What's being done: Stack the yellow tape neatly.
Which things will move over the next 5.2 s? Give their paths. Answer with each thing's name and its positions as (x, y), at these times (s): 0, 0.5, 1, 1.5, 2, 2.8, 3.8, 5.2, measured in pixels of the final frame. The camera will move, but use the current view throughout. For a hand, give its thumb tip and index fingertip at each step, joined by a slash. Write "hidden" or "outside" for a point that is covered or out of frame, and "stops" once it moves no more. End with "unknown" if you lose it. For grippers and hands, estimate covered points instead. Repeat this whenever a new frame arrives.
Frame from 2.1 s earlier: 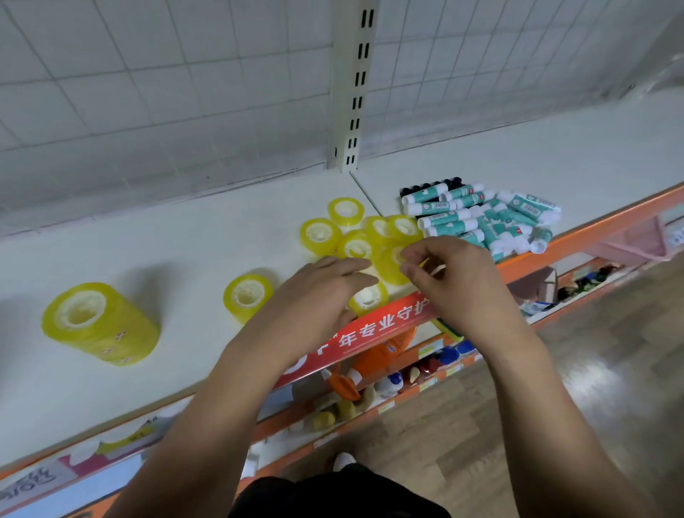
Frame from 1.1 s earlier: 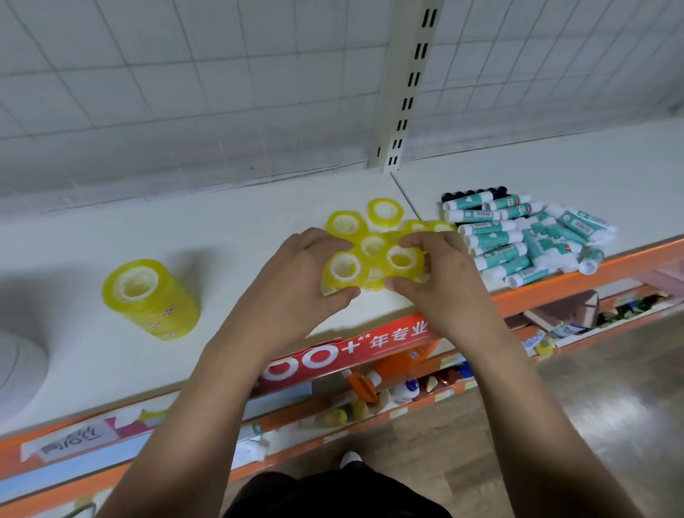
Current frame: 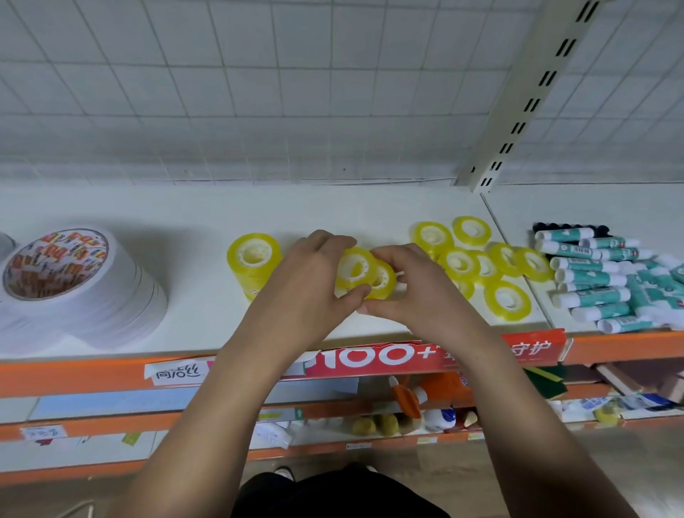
yellow tape roll: (356, 268) (375, 273) (373, 274) (372, 270) (373, 271) (374, 268) (374, 268) hidden
yellow tape roll: (379, 280) (379, 290) (373, 294) (371, 291) (371, 291) hidden hidden hidden
yellow tape roll: (457, 263) (457, 263) (457, 263) (457, 263) (457, 263) (457, 263) (456, 262) (369, 271)
yellow tape roll: (508, 300) (508, 300) (508, 300) (508, 300) (508, 300) hidden (526, 299) (386, 253)
left hand: (368, 282)/(356, 233) (386, 290)/(376, 236) (372, 304)/(362, 279) (368, 296)/(360, 274) (363, 297)/(359, 277) (352, 268)/(354, 241) (483, 274)/(459, 246) (388, 287)/(359, 229)
right hand: (355, 307)/(366, 252) (373, 305)/(384, 255) (376, 301)/(375, 276) (372, 304)/(379, 273) (375, 307)/(379, 284) (449, 289)/(444, 282) (497, 312)/(515, 287) (377, 274)/(391, 223)

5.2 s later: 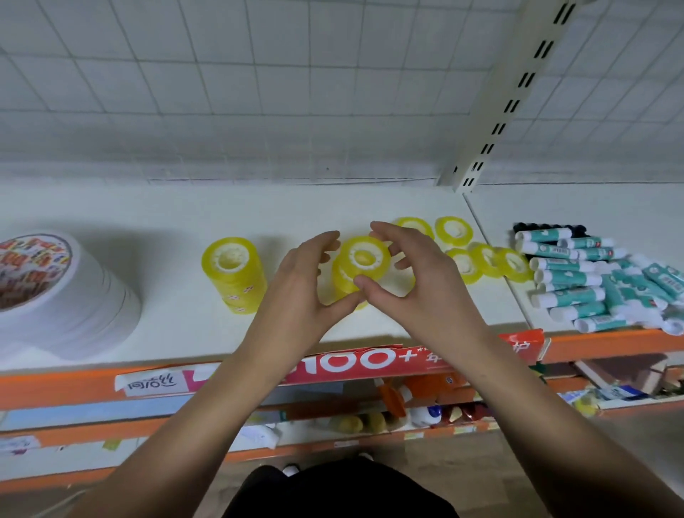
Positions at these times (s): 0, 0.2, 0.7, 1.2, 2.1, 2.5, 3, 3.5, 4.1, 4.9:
short stack of yellow tape rolls: (351, 293) (351, 293) (356, 296) (357, 298) (355, 297) (355, 296) (353, 297) (354, 297) (351, 297) (334, 294)
yellow tape roll: (364, 257) (362, 257) (359, 265) (359, 263) (359, 264) (359, 262) (358, 262) (356, 264) (354, 265) (334, 263)
left hand: (368, 291)/(339, 232) (367, 296)/(336, 237) (358, 303)/(335, 260) (360, 292)/(341, 263) (356, 300)/(346, 286) (358, 300)/(346, 284) (353, 302)/(345, 291) (343, 301)/(335, 285) (336, 298)/(325, 283) (318, 300)/(308, 299)
right hand: (356, 278)/(371, 226) (354, 279)/(365, 227) (374, 297)/(367, 255) (363, 291)/(359, 267) (355, 312)/(371, 292) (350, 312)/(370, 289) (353, 312)/(363, 277) (353, 311)/(361, 281) (357, 308)/(361, 283) (337, 304)/(343, 283)

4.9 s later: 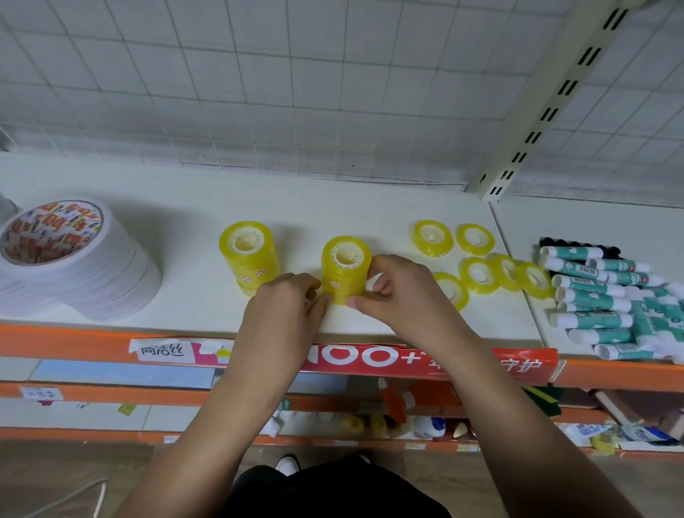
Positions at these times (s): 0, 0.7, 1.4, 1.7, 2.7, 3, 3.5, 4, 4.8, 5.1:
tall stack of yellow tape rolls: (250, 255) (248, 255) (216, 257) stops
short stack of yellow tape rolls: (344, 288) (297, 285) (272, 279) stops
yellow tape roll: (346, 256) (294, 254) (267, 248) stops
yellow tape roll: (432, 236) (432, 236) (432, 236) (432, 236) (435, 236) (432, 238) (406, 280) (404, 284) stops
yellow tape roll: (449, 292) (449, 292) (449, 292) (449, 292) (408, 285) (400, 287) (393, 296) (400, 303) stops
left hand: (327, 291)/(318, 290) (260, 284)/(234, 285) (225, 283)/(203, 305) (276, 297)/(265, 305) (420, 301)/(398, 263) (411, 304)/(397, 260) (392, 315)/(376, 261) (397, 308)/(385, 272) (397, 267)/(391, 246) (461, 259)/(431, 231)
right hand: (345, 297)/(353, 278) (300, 297)/(311, 281) (275, 290)/(285, 268) (315, 292)/(322, 262) (438, 253)/(439, 232) (424, 252)/(433, 232) (396, 296)/(403, 252) (405, 306)/(414, 268) (441, 280)/(436, 261) (468, 264)/(465, 255)

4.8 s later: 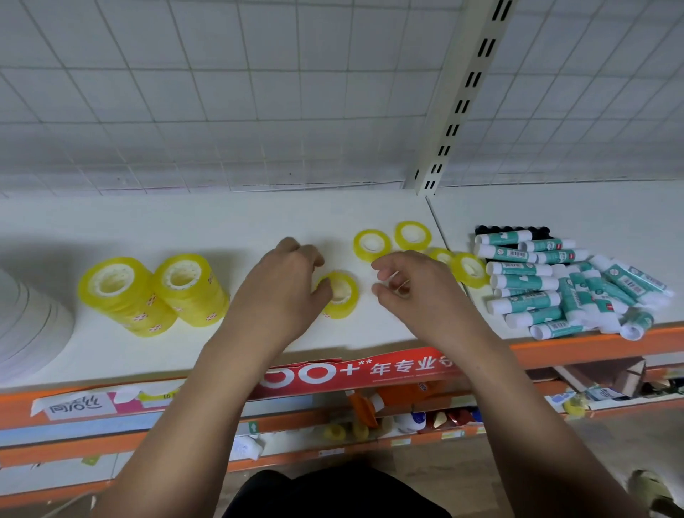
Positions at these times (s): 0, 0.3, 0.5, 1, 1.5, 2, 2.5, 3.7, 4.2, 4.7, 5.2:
yellow tape roll: (372, 245) (381, 244) (380, 243) (360, 255) (329, 285) (336, 292) (321, 300) hidden hidden hidden hidden
yellow tape roll: (413, 235) (413, 235) (413, 235) (410, 233) (379, 240) (370, 270) (336, 288) (339, 285) (341, 286) (335, 285) hidden
left hand: (328, 277)/(321, 256) (395, 259)/(365, 233) (389, 261)/(362, 245) (370, 277)/(357, 238) (342, 305)/(329, 252) (345, 312)/(335, 277) (333, 318)/(316, 269) (334, 315)/(319, 301) (337, 312)/(326, 307) (292, 299)/(297, 284) (409, 273)/(407, 251)
right hand: (375, 284)/(370, 264) (402, 264)/(398, 255) (413, 245)/(414, 234) (401, 238)/(418, 219) (371, 256)/(382, 221) (360, 288)/(371, 247) (329, 308)/(338, 259) (342, 315)/(346, 267) (340, 317)/(346, 291) (341, 319)/(348, 279) (426, 289)/(429, 274)

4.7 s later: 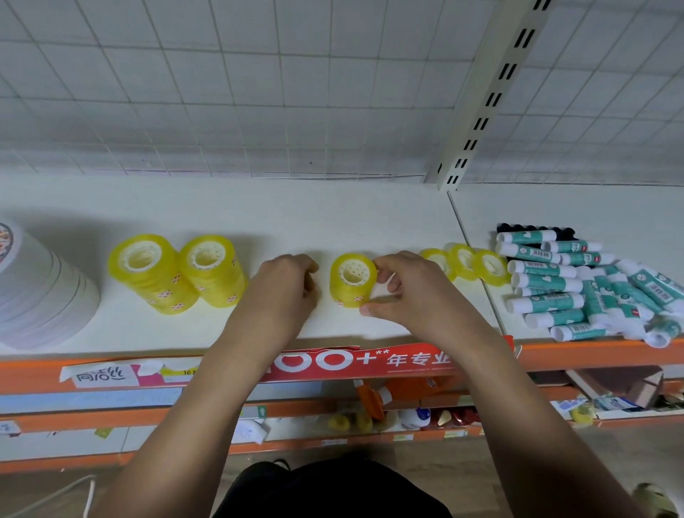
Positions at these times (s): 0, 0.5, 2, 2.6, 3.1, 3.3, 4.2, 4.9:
yellow tape roll: (436, 263) (436, 263) (353, 268) (347, 270) hidden hidden hidden hidden
yellow tape roll: (464, 261) (464, 261) (404, 265) (379, 255) (352, 266) (354, 267) (351, 261) hidden
left hand: (311, 286)/(316, 271) (431, 266)/(429, 244) (366, 285)/(352, 235) (367, 298)/(341, 222) (347, 296)/(333, 253) (344, 289)/(336, 272) (319, 279)/(325, 270) (409, 258)/(416, 233)
right hand: (359, 309)/(367, 270) (447, 283)/(451, 268) (387, 277)/(389, 236) (361, 271)/(364, 223) (345, 291)/(363, 225) (352, 294)/(349, 260) (356, 289)/(362, 270) (408, 287)/(409, 254)

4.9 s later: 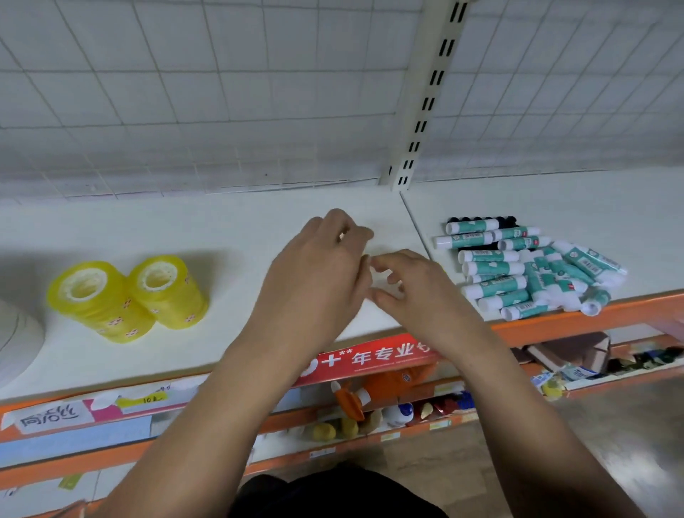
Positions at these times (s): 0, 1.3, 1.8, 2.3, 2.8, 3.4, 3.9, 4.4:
yellow tape roll: hidden (307, 255) (302, 258) (305, 261) (306, 262) (254, 278) (214, 272) (206, 277)
left hand: (360, 258)/(365, 234) (267, 278)/(263, 247) (303, 287)/(281, 243) (304, 276)/(284, 259) (307, 294)/(299, 276) (259, 318)/(240, 311) (195, 327)/(195, 327) (255, 319)/(255, 317)
right hand: (366, 286)/(365, 255) (296, 277)/(293, 228) (313, 297)/(315, 238) (311, 287)/(312, 256) (300, 303)/(304, 274) (263, 322)/(265, 287) (223, 318)/(227, 285) (260, 300)/(261, 264)

